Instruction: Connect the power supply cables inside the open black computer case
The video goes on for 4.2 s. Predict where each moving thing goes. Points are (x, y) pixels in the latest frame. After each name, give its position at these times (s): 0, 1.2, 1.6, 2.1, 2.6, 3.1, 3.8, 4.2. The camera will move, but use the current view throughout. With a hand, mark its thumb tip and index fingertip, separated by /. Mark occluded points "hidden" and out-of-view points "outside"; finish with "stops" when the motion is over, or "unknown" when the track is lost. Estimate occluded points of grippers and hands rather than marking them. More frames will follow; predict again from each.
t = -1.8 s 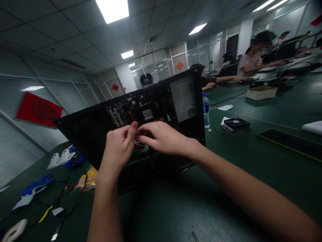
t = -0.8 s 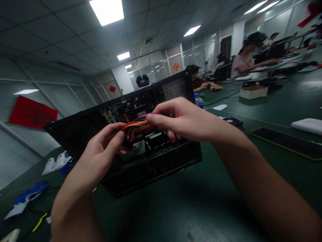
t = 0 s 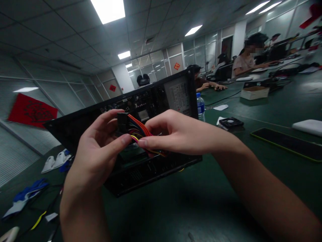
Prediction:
multicolored power cable bundle with black connector: (138, 130) (140, 119) (139, 121) (138, 124) (137, 126) (135, 128) (147, 131) (149, 129)
left hand: (133, 135)/(123, 113) (129, 126)/(134, 123) (124, 123)/(133, 125) (126, 121)/(129, 123) (127, 117)/(129, 121) (121, 117)/(122, 112) (141, 120)/(139, 111) (153, 129)/(155, 126)
right hand: (137, 146)/(143, 152) (137, 124)/(142, 138) (134, 126)/(141, 140) (130, 128)/(137, 144) (129, 131)/(136, 146) (145, 112)/(139, 110) (148, 114)/(140, 111) (153, 112)/(146, 109)

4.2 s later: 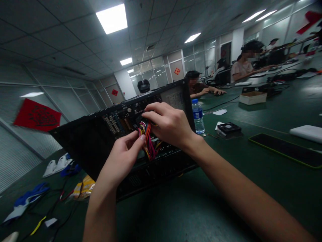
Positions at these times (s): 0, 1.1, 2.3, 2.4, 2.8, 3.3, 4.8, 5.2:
multicolored power cable bundle with black connector: (146, 136) (152, 147) (149, 146) stops
left hand: (150, 136)/(152, 133) (148, 145)/(150, 154) (146, 144)/(148, 150) (147, 144)/(149, 151) (147, 145)/(149, 151) (147, 145)/(148, 150) (150, 148)/(150, 150) (150, 148)/(148, 151)
right hand: (150, 120)/(144, 117) (161, 142)/(160, 143) (157, 141)/(153, 142) (153, 140)/(150, 141) (152, 140)/(153, 140) (152, 140)/(153, 141) (156, 141)/(154, 139) (152, 147)/(152, 148)

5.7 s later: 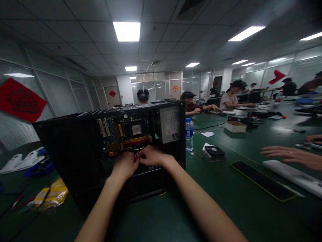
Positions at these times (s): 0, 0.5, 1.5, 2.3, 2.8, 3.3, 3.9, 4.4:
right hand: (141, 160)/(141, 163) (141, 160)/(142, 163) (262, 187)/(267, 194) (276, 187)/(305, 201) (300, 188)/(299, 194) (300, 188)/(284, 185) (291, 185)/(277, 183) (312, 190)/(291, 189)

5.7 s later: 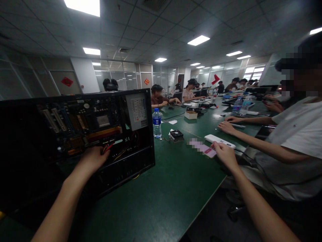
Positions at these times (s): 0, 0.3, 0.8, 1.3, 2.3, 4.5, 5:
multicolored power cable bundle with black connector: (107, 149) (107, 148) (107, 149) (107, 149) (112, 153) (94, 151) (83, 151)
left hand: (109, 150)/(106, 157) (110, 150)/(106, 157) (109, 150)/(106, 158) (109, 151)/(106, 158) (116, 152)/(114, 159) (83, 123)/(92, 141) (70, 125)/(79, 128)
right hand: (215, 143)/(212, 148) (216, 144)/(212, 149) (215, 145)/(212, 149) (216, 143)/(217, 153) (207, 153)/(216, 163) (100, 115)/(102, 141) (64, 185)/(93, 172)

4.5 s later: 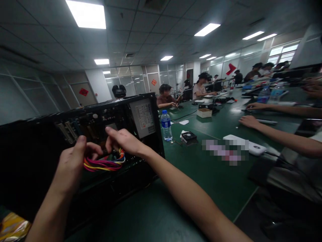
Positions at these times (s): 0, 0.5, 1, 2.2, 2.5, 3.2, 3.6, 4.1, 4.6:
multicolored power cable bundle with black connector: (103, 163) (91, 166) (91, 137) (87, 142) (96, 145) (108, 146) (107, 156) (120, 160) (120, 162)
left hand: (90, 136)/(101, 153) (77, 141)/(87, 142) (77, 135)/(88, 152) (74, 137)/(91, 143) unknown
right hand: (106, 127)/(110, 152) (71, 208)/(101, 189) (77, 147)/(88, 164) (71, 155)/(87, 167) (79, 140)/(88, 150) (98, 124)/(103, 140) (104, 137)/(109, 143) (118, 148)/(122, 151) (117, 154)/(123, 155)

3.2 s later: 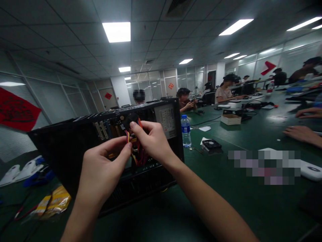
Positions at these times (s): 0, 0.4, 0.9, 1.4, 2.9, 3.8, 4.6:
multicolored power cable bundle with black connector: (136, 145) (130, 153) (139, 159) (139, 160) (138, 159) (139, 159) (136, 158)
left hand: (134, 145)/(130, 139) (125, 146)/(125, 149) (136, 155)/(137, 160) (136, 158)/(136, 163) (135, 156)/(135, 160) (135, 157)/(135, 163) (134, 157)/(133, 157)
right hand: (131, 124)/(132, 138) (130, 136)/(133, 142) (138, 147)/(142, 150) (137, 152)/(142, 155) (139, 152)/(141, 156) (139, 154)/(138, 156) (135, 154)/(142, 164)

